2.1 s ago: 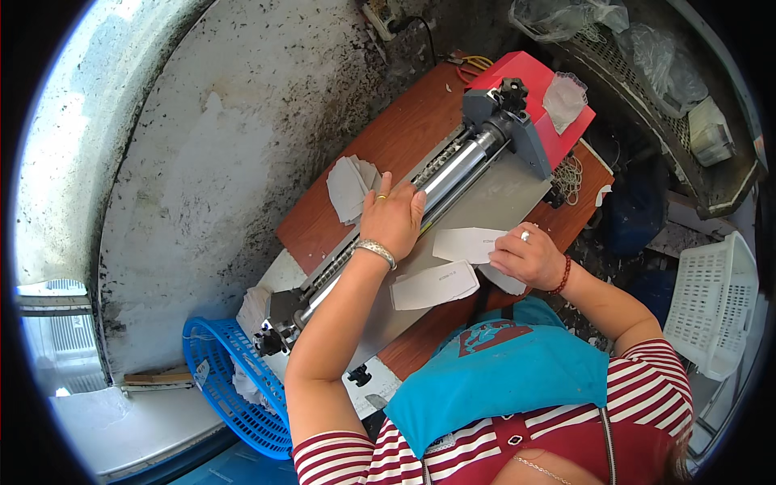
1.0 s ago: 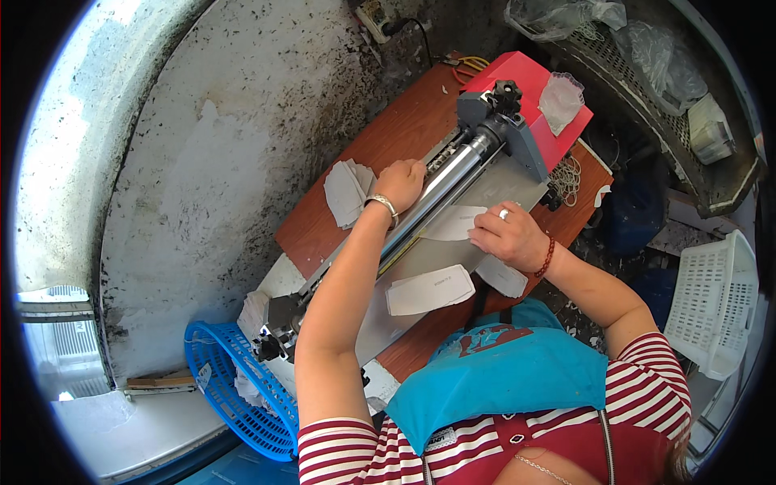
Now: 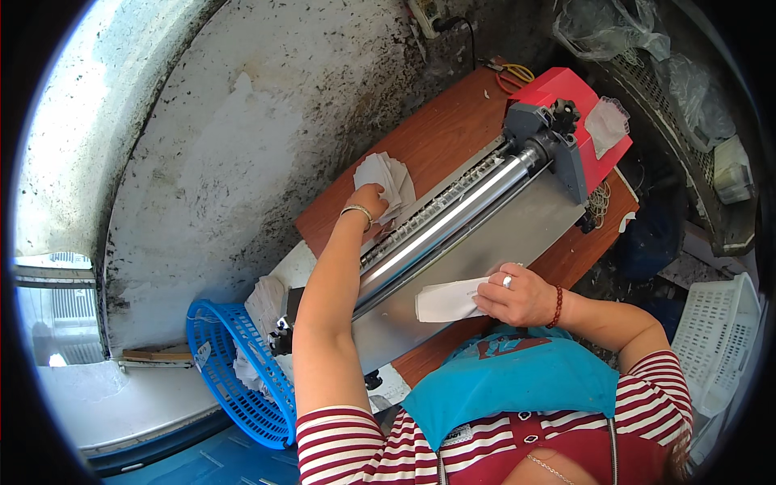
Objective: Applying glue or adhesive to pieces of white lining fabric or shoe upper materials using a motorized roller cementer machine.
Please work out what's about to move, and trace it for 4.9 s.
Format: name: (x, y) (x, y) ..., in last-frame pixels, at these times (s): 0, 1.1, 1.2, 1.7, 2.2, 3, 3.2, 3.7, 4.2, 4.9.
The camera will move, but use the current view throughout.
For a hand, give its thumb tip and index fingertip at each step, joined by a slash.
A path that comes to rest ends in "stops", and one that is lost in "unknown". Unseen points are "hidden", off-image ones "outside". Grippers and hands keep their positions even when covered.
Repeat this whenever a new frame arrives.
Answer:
white fabric piece: (453, 299) (362, 166) (371, 181) (374, 183) (374, 183) hidden hidden hidden hidden hidden
white fabric piece: hidden (452, 299) (452, 300) (469, 241) (353, 155) (371, 180) (371, 180) hidden hidden hidden
white fabric piece: hidden hidden hidden (461, 298) (455, 301) (479, 275) (479, 256) (406, 176) (371, 182) (379, 194)
left hand: (383, 204)/(382, 191) (359, 182)/(359, 174) (371, 200)/(372, 192) (423, 211)/(420, 213) (352, 175)/(349, 168) (420, 195)/(419, 191) (437, 201)/(434, 197) (388, 183)/(387, 171) (372, 211)/(372, 198) (487, 192)/(474, 175)
right hand: (489, 306)/(481, 296) (485, 310)/(481, 297) (486, 308)/(483, 299) (480, 260)/(480, 257) (489, 312)/(484, 295) (510, 283)/(507, 277) (504, 268)/(505, 263) (490, 274)/(491, 268) (498, 278)/(497, 270) (490, 309)/(490, 298)

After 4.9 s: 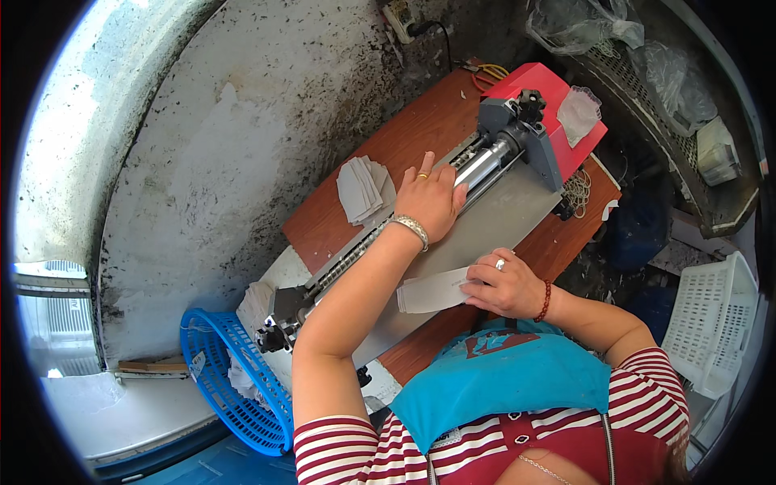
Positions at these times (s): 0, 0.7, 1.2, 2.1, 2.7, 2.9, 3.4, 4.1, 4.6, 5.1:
white fabric piece: (438, 290) (437, 288) (450, 281) (421, 175) (352, 175) (352, 173) (350, 180) (350, 180) (350, 180) hidden
white fabric piece: hidden hidden hidden (437, 290) (432, 288) (432, 288) (433, 287) (449, 233) (342, 153) (355, 174)
left hand: (463, 186)/(450, 170) (487, 154)/(470, 162) (477, 162)/(461, 169) (399, 169)/(399, 168) (361, 200)/(362, 191) (367, 197)/(366, 186) (380, 188)/(379, 178) (409, 202)/(407, 201) (337, 168)/(335, 162) (364, 195)/(362, 186)
right hand: (473, 300)/(472, 289) (463, 300)/(463, 293) (474, 287)/(476, 284) (471, 278)/(469, 267) (462, 302)/(461, 296) (462, 300)/(464, 296) (468, 298)/(464, 292) (465, 257)/(467, 253) (463, 301)/(457, 290) (463, 302)/(458, 293)

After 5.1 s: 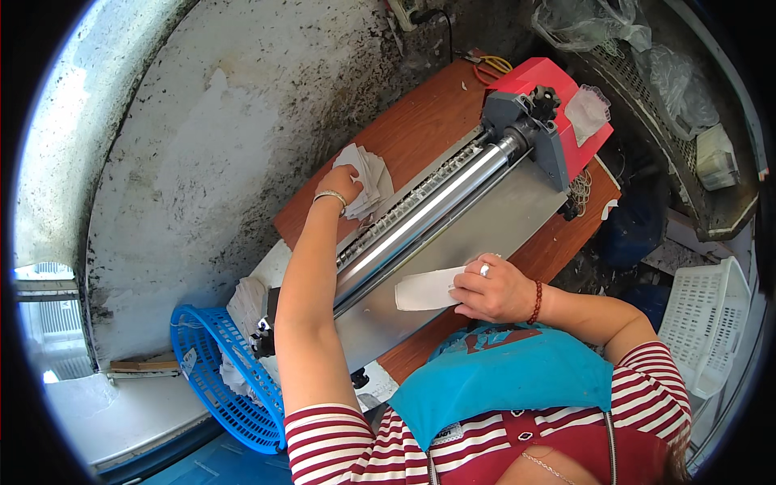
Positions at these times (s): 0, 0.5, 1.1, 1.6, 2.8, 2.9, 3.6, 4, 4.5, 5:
white fabric piece: (434, 289) (443, 267) (380, 174) (348, 167) hidden hidden hidden hidden hidden hidden
white fabric piece: hidden (435, 295) (432, 290) (444, 271) (354, 178) (354, 178) hidden hidden hidden hidden
white fabric piece: hidden hidden hidden (437, 298) (441, 284) (445, 273) (365, 178) (341, 176) (344, 169) (346, 170)
white fabric piece: hidden hidden hidden hidden hidden (437, 297) (434, 290) (437, 288) (439, 284) (449, 278)
left hand: (359, 187)/(356, 178) (390, 188)/(388, 181) (368, 184)/(366, 176) (362, 195)/(358, 184) (344, 192)/(344, 183) (342, 191)/(343, 184) (354, 177)/(353, 171) (339, 189)/(338, 184) (348, 191)/(345, 185) (355, 192)/(348, 187)
right hand: (464, 302)/(460, 293) (475, 278)/(474, 273) (467, 299)/(464, 288) (482, 281)/(479, 274) (478, 286)/(473, 279) (482, 279)/(477, 272) (463, 299)/(457, 284) (466, 299)/(462, 292) (473, 294)/(469, 288) (481, 287)/(480, 283)

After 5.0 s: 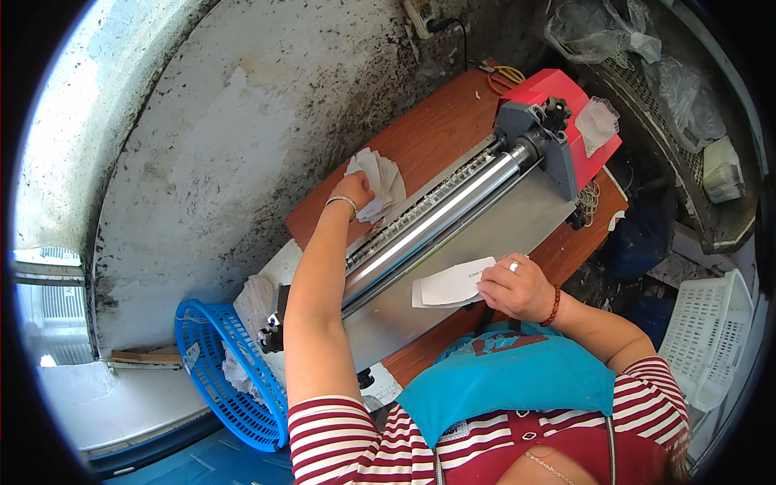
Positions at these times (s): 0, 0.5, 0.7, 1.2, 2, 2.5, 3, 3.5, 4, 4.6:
white fabric piece: (458, 281) (468, 267) stops
black adjustment knob: (576, 218) (576, 218) (576, 218) (575, 213) (565, 198) (566, 198) (566, 198) (566, 199) (565, 200) (578, 217)
left hand: (368, 195)/(361, 190) (380, 181)/(374, 178) (434, 197)/(432, 185) (473, 179)/(458, 176) (474, 164)/(461, 170) (471, 167)/(458, 170) (478, 167)/(461, 171) (487, 162)/(469, 165) (489, 156)/(473, 161) (473, 171)/(457, 177)
right hand: (489, 291)/(488, 287) (499, 281)/(497, 274) (503, 282)/(502, 275) (572, 222)/(586, 194) (559, 206)/(567, 195) (561, 207)/(568, 196) (559, 206)/(568, 197) (564, 211)/(569, 196) (563, 209)/(569, 198) (565, 249)/(573, 232)

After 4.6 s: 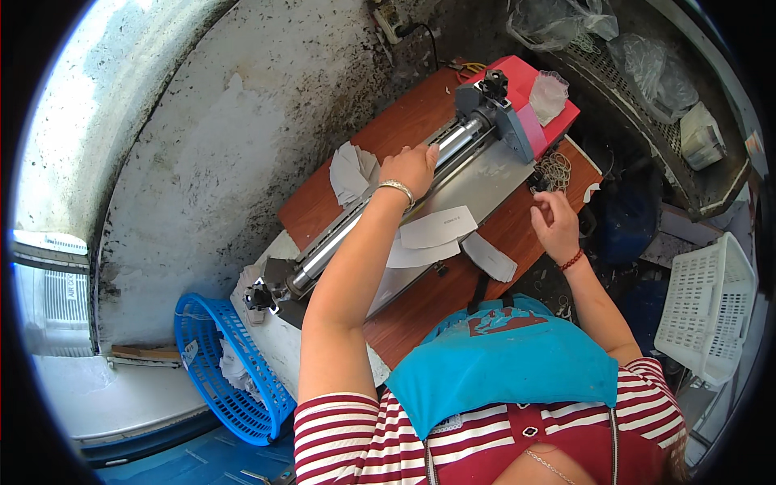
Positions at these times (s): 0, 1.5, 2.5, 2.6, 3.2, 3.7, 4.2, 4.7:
white fabric piece: (438, 228) (355, 142) (346, 172) (347, 168) (344, 173) stops
left hand: (435, 147)/(425, 157) (355, 145)/(350, 133) (344, 192)/(345, 185) (344, 189)/(343, 184) (341, 186)/(338, 180) (335, 191)/(333, 184) (349, 189)/(347, 185) (373, 182)/(369, 182)
right hand: (532, 213)/(537, 195) (476, 206)/(469, 199) (543, 185)/(548, 163) (535, 187)/(544, 164) (531, 183)/(538, 173) (533, 180)/(538, 169) stops

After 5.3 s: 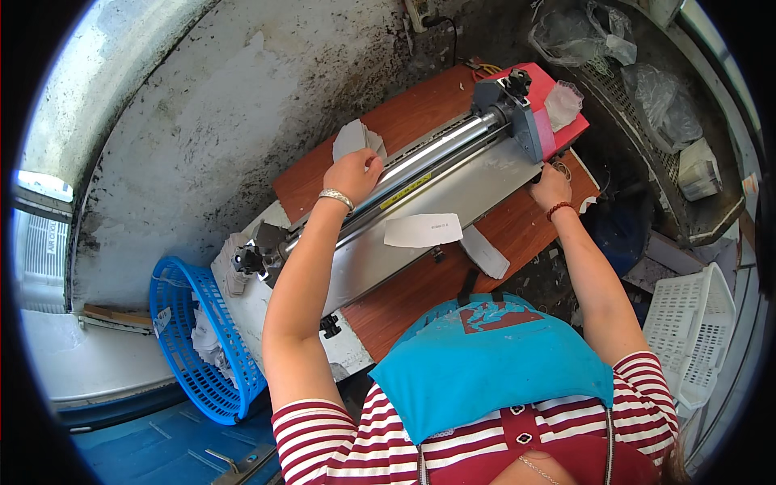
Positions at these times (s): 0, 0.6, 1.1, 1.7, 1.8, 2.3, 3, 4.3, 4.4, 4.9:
white fabric piece: (423, 230) (423, 230) (426, 230) (422, 229) (423, 229) (438, 185) (344, 137) (351, 151) stops
left hand: (379, 160)/(375, 162) (453, 136)/(442, 138) (468, 125)/(454, 134) (426, 145)/(412, 160) (424, 146)/(410, 162) (405, 154)/(396, 168) (350, 157)/(352, 150) (572, 283)/(568, 238) (581, 273)/(579, 231) (629, 308)/(631, 269)
right hand: (534, 182)/(542, 173) (535, 194)/(546, 176) (460, 245)/(457, 227) (461, 237)/(455, 231) (462, 237)/(455, 230) (468, 204)/(458, 196) (484, 224)/(476, 213) (600, 250)/(572, 219) (597, 271)/(570, 237) (652, 260)/(628, 234)

